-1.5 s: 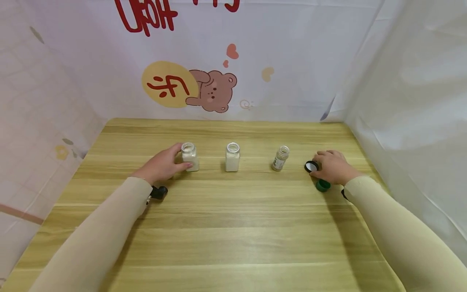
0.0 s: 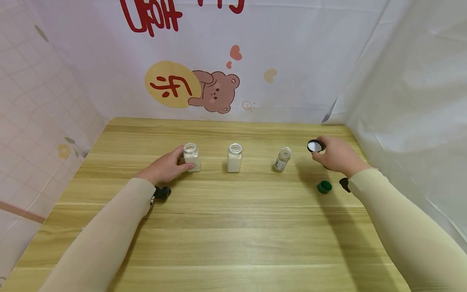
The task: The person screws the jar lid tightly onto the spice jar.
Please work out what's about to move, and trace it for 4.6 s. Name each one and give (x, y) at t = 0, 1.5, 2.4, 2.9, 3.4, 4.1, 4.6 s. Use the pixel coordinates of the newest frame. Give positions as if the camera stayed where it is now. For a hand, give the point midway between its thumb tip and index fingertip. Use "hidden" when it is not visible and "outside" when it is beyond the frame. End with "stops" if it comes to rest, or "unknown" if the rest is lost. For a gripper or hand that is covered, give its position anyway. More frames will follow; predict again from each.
black jar lid with white liner: (315, 146) (226, 140) (206, 147) (204, 148) (203, 148) (202, 147) (198, 146)
right hand: (316, 151) (229, 146) (209, 151) (207, 152) (206, 152) (203, 151) (199, 149)

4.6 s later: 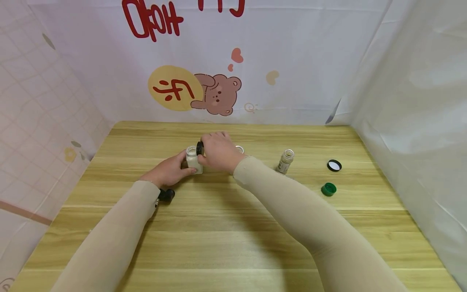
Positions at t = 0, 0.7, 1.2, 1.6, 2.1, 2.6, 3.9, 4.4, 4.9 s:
black jar lid with white liner: (200, 148) (194, 149) stops
right hand: (201, 151) (196, 152) (194, 154) (192, 155) stops

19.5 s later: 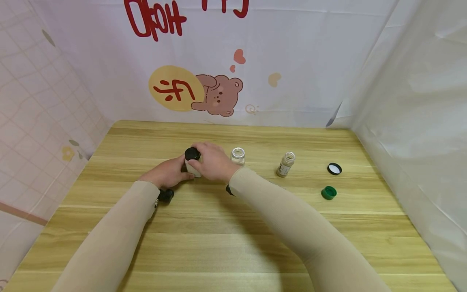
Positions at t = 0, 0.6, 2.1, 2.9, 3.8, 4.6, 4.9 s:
right hand: (189, 155) (188, 155) (188, 155) (188, 155) (189, 145) (288, 120) (317, 135)

